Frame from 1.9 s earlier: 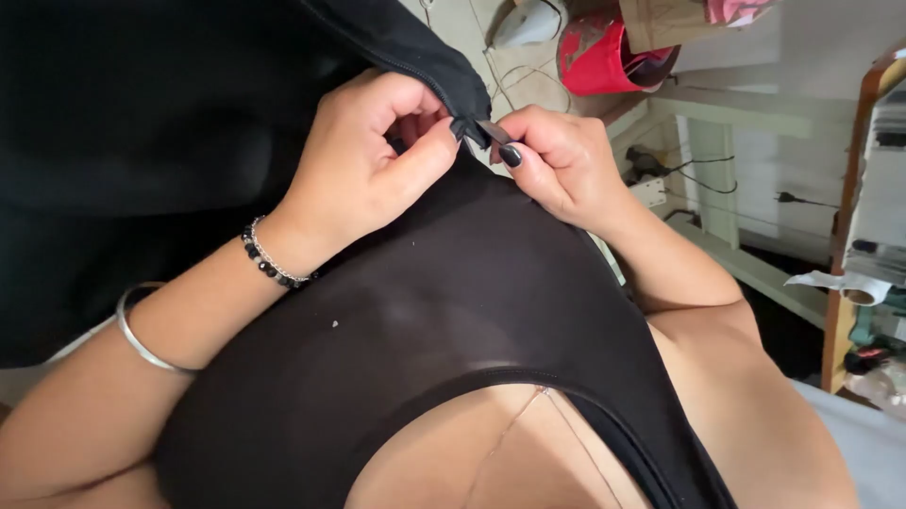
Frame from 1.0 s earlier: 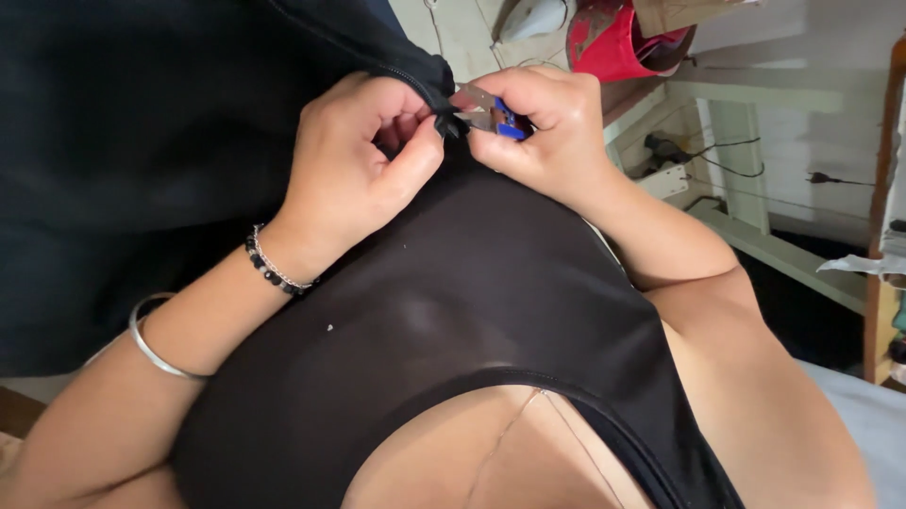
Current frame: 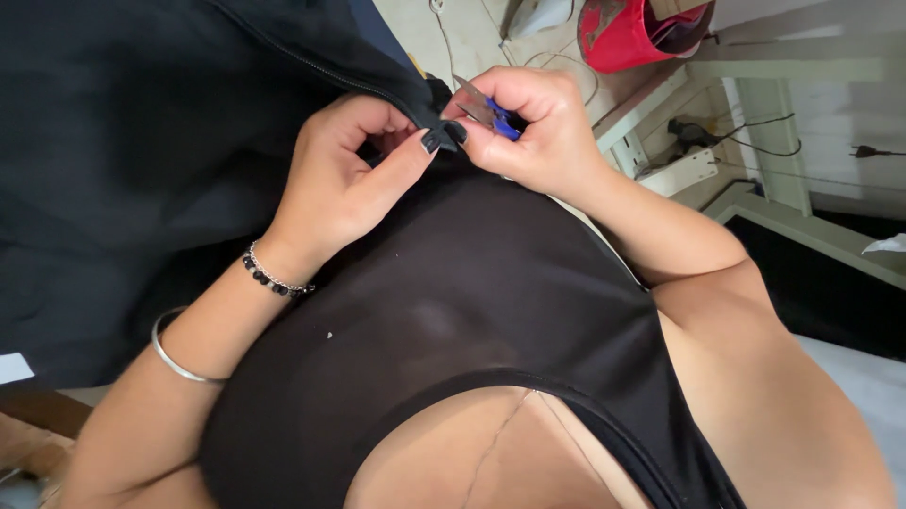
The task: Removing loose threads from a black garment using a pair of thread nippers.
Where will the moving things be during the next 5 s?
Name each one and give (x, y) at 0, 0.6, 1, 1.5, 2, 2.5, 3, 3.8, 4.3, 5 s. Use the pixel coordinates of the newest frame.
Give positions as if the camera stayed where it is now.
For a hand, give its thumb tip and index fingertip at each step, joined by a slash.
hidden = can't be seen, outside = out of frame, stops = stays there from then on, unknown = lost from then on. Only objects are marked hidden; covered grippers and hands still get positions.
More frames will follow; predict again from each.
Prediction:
black zippered garment: (177, 130) (182, 130) (179, 130) (175, 131) (156, 127) (143, 123) (151, 121) (153, 127) (155, 121) (151, 119)
blue-handled thread nippers: (490, 112) (479, 145) (478, 140) (476, 139) (482, 121) (466, 103) (490, 76) (476, 112) (461, 100) (470, 103)
left hand: (432, 136)/(415, 155) (432, 134)/(422, 151) (431, 134)/(424, 150) (431, 143)/(420, 152) (423, 137)/(414, 152) (412, 132)/(397, 150) (424, 147)/(427, 160) (418, 132)/(407, 146) (415, 135)/(402, 154) (425, 116)/(401, 140)
right hand: (454, 122)/(453, 120) (491, 158)/(484, 171) (490, 153)/(482, 169) (483, 146)/(492, 171) (461, 128)/(445, 107) (458, 112)/(449, 107) (488, 89)/(463, 67) (447, 121)/(442, 109) (452, 110)/(446, 100) (436, 112)/(429, 94)

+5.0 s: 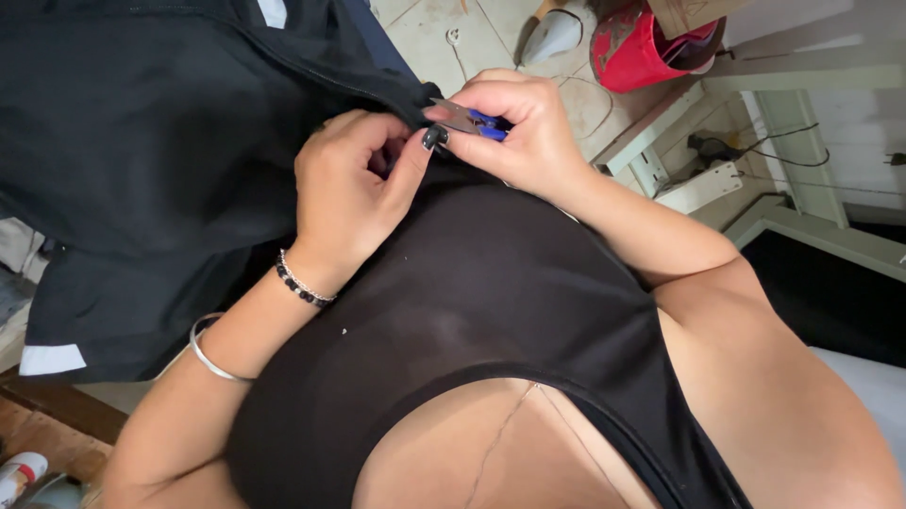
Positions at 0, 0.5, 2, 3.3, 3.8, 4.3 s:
black zippered garment: (191, 141) (196, 142) (210, 186) (196, 158) (199, 148) (206, 151)
blue-handled thread nippers: (469, 120) (471, 101) (459, 141) (468, 111) (451, 130) (483, 98)
left hand: (426, 133)/(405, 155) (426, 130)/(415, 158) (425, 148)/(413, 169) (414, 144)/(406, 159) (425, 153)/(402, 175) (420, 134)/(399, 162)
right hand: (438, 130)/(431, 114) (450, 118)/(443, 115) (464, 147)/(475, 167) (462, 130)/(454, 120) (453, 143)/(441, 126) (454, 111)/(437, 105)

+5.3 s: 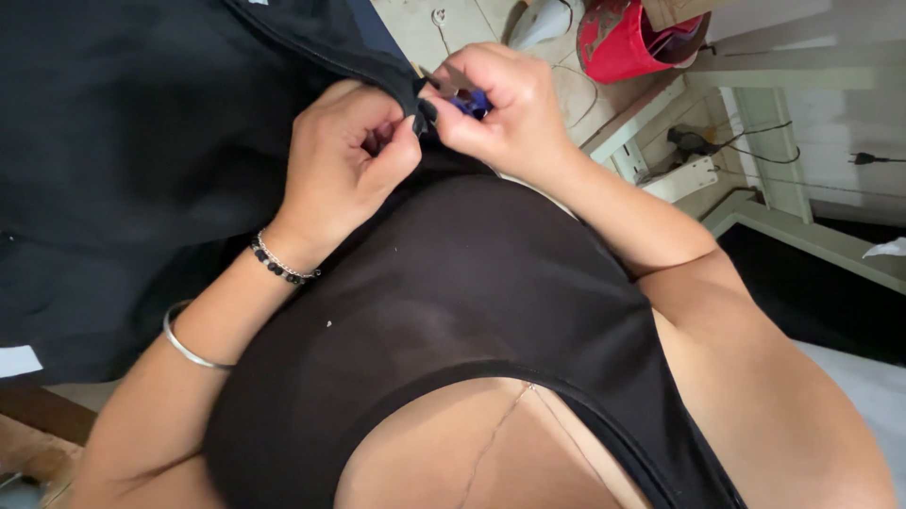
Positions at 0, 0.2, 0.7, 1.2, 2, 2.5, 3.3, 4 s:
black zippered garment: (181, 130) (183, 129) (192, 132) (191, 166) (211, 181) (212, 179) (161, 132) (158, 122)
blue-handled thread nippers: (463, 96) (466, 86) (477, 148) (465, 138) (459, 127) (453, 128) (459, 109) (465, 96)
left hand: (409, 123)/(388, 148) (412, 119)/(392, 150) (419, 123)/(402, 149) (416, 128)/(398, 150) (421, 130)/(401, 149) (422, 135)/(399, 153) (428, 126)/(399, 151) (405, 120)/(386, 148)
right hand: (426, 94)/(441, 88) (436, 98)/(442, 102) (494, 154)/(471, 150) (474, 148)/(460, 141) (466, 136)/(476, 144) (460, 133)/(476, 148) (448, 118)/(432, 106) (457, 115)/(451, 107)

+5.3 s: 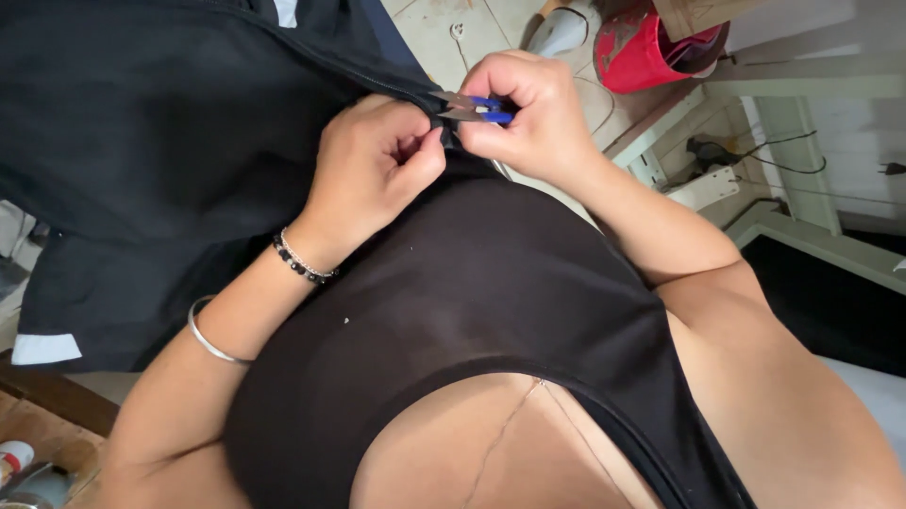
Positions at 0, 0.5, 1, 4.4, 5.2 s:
black zippered garment: (195, 139) (194, 140) (202, 132) (166, 145) (221, 156)
blue-handled thread nippers: (476, 109) (482, 88) (497, 95) hidden hidden
left hand: (437, 135)/(400, 161) (423, 132)/(393, 162) (442, 135)/(418, 155) (433, 112)/(405, 149) (455, 140)/(429, 161)
right hand: (469, 123)/(472, 114) (468, 103)/(467, 97) (476, 109)/(475, 94) (368, 64)/outside (469, 133)/(485, 130)

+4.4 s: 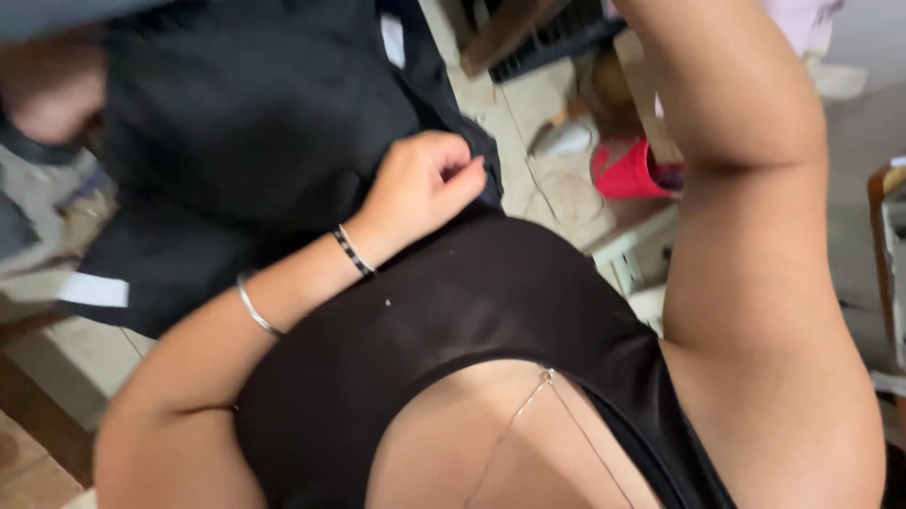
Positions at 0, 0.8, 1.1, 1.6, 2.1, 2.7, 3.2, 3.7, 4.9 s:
black zippered garment: (262, 141) (305, 159) (294, 158) (297, 154) (297, 136) (281, 112) (305, 117) (307, 125) (314, 131)
left hand: (482, 162)/(452, 187) (496, 186)/(469, 200) (482, 187)/(448, 201) (484, 191)/(457, 196) (479, 183)/(448, 188) (499, 111)/(476, 141) (496, 124)/(453, 144) (489, 132)/(459, 158) (496, 143)/(457, 169)
right hand: (453, 110)/(482, 54) (506, 185)/(518, 185) (493, 170)/(519, 162) (505, 178)/(539, 181) (496, 177)/(521, 176) (535, 75)/(532, 68) (535, 109)/(543, 104) unknown

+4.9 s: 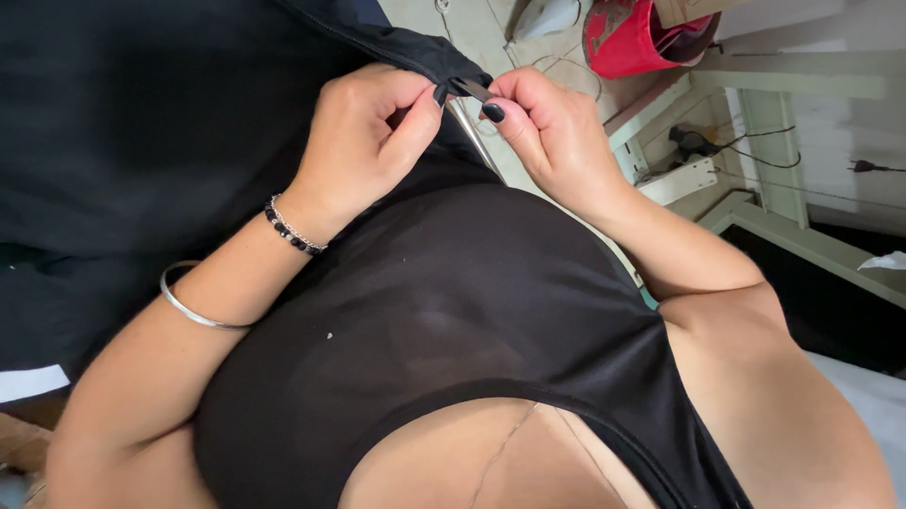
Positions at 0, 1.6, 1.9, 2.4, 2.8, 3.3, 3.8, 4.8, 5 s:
black zippered garment: (177, 130) (132, 107) (120, 94) (186, 133) (196, 144) (191, 140) (187, 130) (187, 125) (193, 121)
blue-handled thread nippers: (480, 93) (547, 15) hidden hidden hidden hidden hidden hidden hidden
left hand: (436, 91)/(391, 138) (429, 90)/(386, 132) (424, 93)/(418, 118) (427, 107)/(402, 130) (451, 123)/(408, 142) (434, 122)/(403, 142) (434, 113)/(398, 137) (437, 112)/(402, 132) (443, 120)/(406, 141)
right hand: (494, 105)/(496, 108) (536, 27)/outside (462, 3)/outside (451, 97)/(461, 85) (460, 94)/(493, 89) (463, 93)/(489, 89) (462, 102)/(461, 64) (471, 113)/(444, 78) (462, 137)/(460, 92)

